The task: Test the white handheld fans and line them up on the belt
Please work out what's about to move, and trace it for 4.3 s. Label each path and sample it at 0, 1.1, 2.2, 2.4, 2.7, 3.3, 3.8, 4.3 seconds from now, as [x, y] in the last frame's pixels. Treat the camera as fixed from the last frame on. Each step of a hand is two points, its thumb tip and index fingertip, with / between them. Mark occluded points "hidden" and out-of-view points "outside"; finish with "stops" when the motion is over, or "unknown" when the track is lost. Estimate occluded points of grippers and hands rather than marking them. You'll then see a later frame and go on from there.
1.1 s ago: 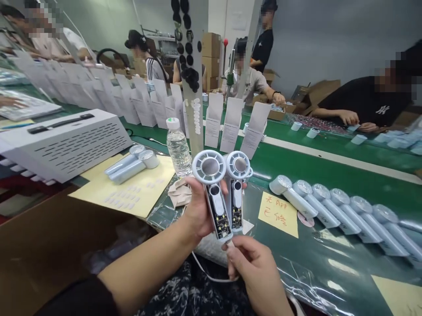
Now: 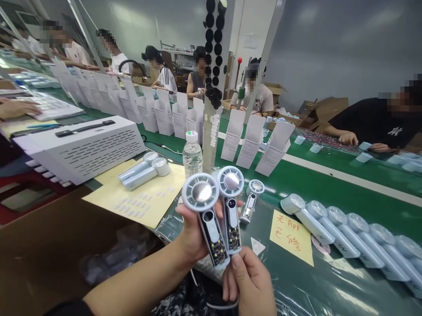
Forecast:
white handheld fan: [207, 215] [234, 220] [233, 228] [235, 228] [233, 228] [249, 244] [251, 248] [245, 246]
white handheld fan: [231, 205] [280, 241] [274, 250] [271, 245] [270, 244] [312, 261] [284, 273] [297, 275]
white charging cable: [214, 305] [238, 281] stops
left hand: [180, 209]/[221, 220] [242, 251]/[242, 226] [243, 242]/[240, 236] [244, 245]/[241, 234] [243, 247]/[241, 239] [263, 265]/[253, 244] [249, 243]/[249, 235] [258, 264]/[261, 246]
right hand: [235, 251]/[227, 275] [274, 257]/[266, 240] [269, 258]/[258, 244] [267, 255]/[258, 238] [265, 251]/[255, 237] [283, 255]/[284, 259] [297, 268]/[269, 250] [305, 258]/[277, 245]

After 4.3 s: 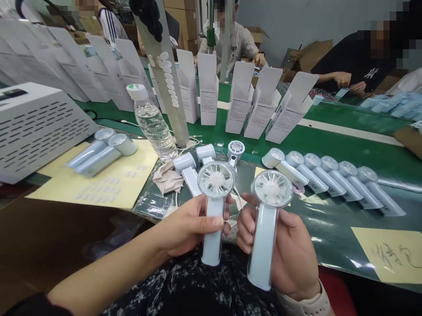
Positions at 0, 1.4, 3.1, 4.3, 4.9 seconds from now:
white handheld fan: [214, 207] [217, 213] outside [262, 242] [375, 223]
white handheld fan: [268, 221] [255, 219] hidden [286, 233] [403, 228]
left hand: [225, 222]/[234, 204] [220, 209]/[216, 201] [76, 218]/[107, 178] unknown
right hand: [276, 205]/[249, 199] [267, 204]/[252, 198] unknown

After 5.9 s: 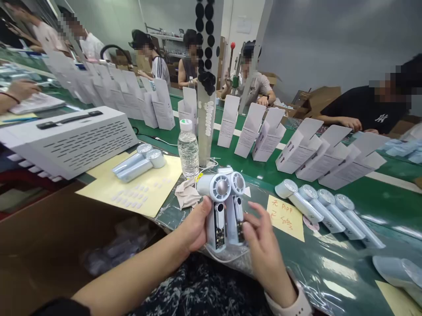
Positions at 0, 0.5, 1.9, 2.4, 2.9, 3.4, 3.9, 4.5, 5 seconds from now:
white handheld fan: [237, 204] [221, 192] [222, 190] [255, 195] [264, 222] [259, 222] [258, 227] [256, 225] [259, 230]
white handheld fan: [216, 206] [201, 197] [202, 201] [236, 221] [223, 203] [223, 205] [218, 203] [221, 205] [227, 213]
white charging cable: [224, 261] [219, 281] [211, 280] [220, 270] [229, 259] stops
left hand: [207, 195]/[225, 205] [182, 188]/[213, 198] [175, 197]/[213, 207] [225, 229]/[234, 213] [233, 231]/[235, 213] [232, 229]/[233, 212] [229, 218]/[230, 207] [231, 219]/[229, 209] [229, 209]/[229, 206]
right hand: [249, 218]/[248, 206] [231, 234]/[229, 235] [226, 233]/[222, 255] [243, 230]/[241, 208] [254, 237]/[252, 219] [252, 235]/[248, 221] [253, 234]/[247, 225] [253, 231]/[245, 218] [271, 224]/[250, 223]

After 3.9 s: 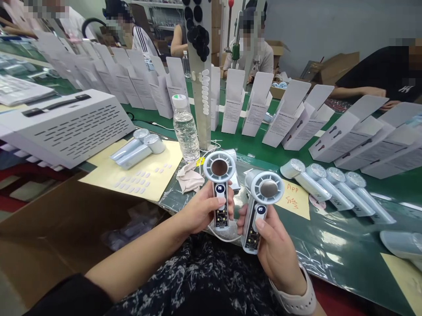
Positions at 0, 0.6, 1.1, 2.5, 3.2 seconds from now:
white handheld fan: [261, 208] [259, 206] [263, 211] [274, 222] [268, 214]
white handheld fan: [220, 186] [222, 188] [229, 195] [234, 202] [239, 203]
left hand: [230, 200]/[231, 189] [232, 201]/[231, 191] [230, 191]/[231, 188] [232, 194]/[237, 203] [239, 202]/[235, 197]
right hand: [256, 215]/[250, 206] [256, 212]/[248, 199] [276, 205]/[253, 204] [264, 225]/[258, 226] [279, 201]/[263, 194]

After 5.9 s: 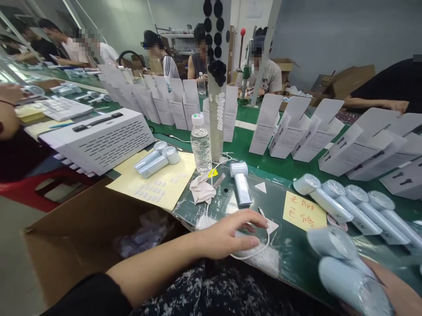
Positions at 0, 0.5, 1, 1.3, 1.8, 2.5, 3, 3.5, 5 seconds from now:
white handheld fan: [253, 227] [290, 250] [152, 245] [121, 264] [157, 241] [168, 244] [156, 241] [173, 218] [193, 221]
clear plastic bottle: [201, 145] [201, 145] [199, 147] [208, 158] [212, 239] [205, 222] [193, 148] stops
pale wiping cloth: [202, 190] [202, 190] [202, 190] [202, 190] [202, 190] [202, 190] [202, 190] [208, 187] [206, 250]
left hand: [263, 243]/[270, 228] [236, 241]/[237, 236] [151, 253]/[169, 244] [127, 262]/[146, 260] [160, 248]/[174, 245] [170, 248]/[183, 249] [150, 233]/[172, 248] [166, 200]/[181, 219] [183, 209]/[212, 219]

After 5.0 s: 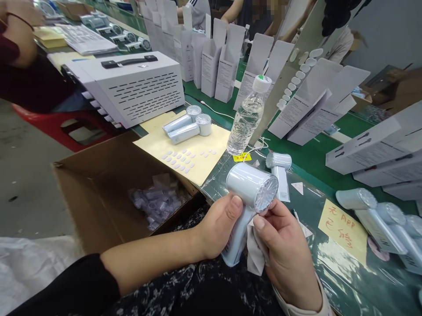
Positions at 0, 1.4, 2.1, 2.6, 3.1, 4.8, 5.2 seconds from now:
white handheld fan: [244, 209] [242, 212] [243, 212] [227, 200] [215, 187] hidden hidden
white handheld fan: [190, 130] [190, 130] [190, 130] [190, 130] [190, 130] [185, 110] [235, 191]
pale wiping cloth: [257, 246] [253, 249] [254, 248] [243, 224] [237, 171] [237, 171] hidden
left hand: [243, 195]/[260, 210] [241, 196]/[260, 215] [239, 197]/[257, 215] [221, 177]/[239, 212] [203, 165]/[226, 192] [192, 123]/[181, 117] [250, 176]/[255, 179]
right hand: [252, 214]/[255, 211] [251, 215]/[255, 222] [248, 215]/[255, 226] [242, 192]/[248, 199] [236, 185]/[234, 184] [337, 233]/[337, 227] [278, 186]/[276, 182]

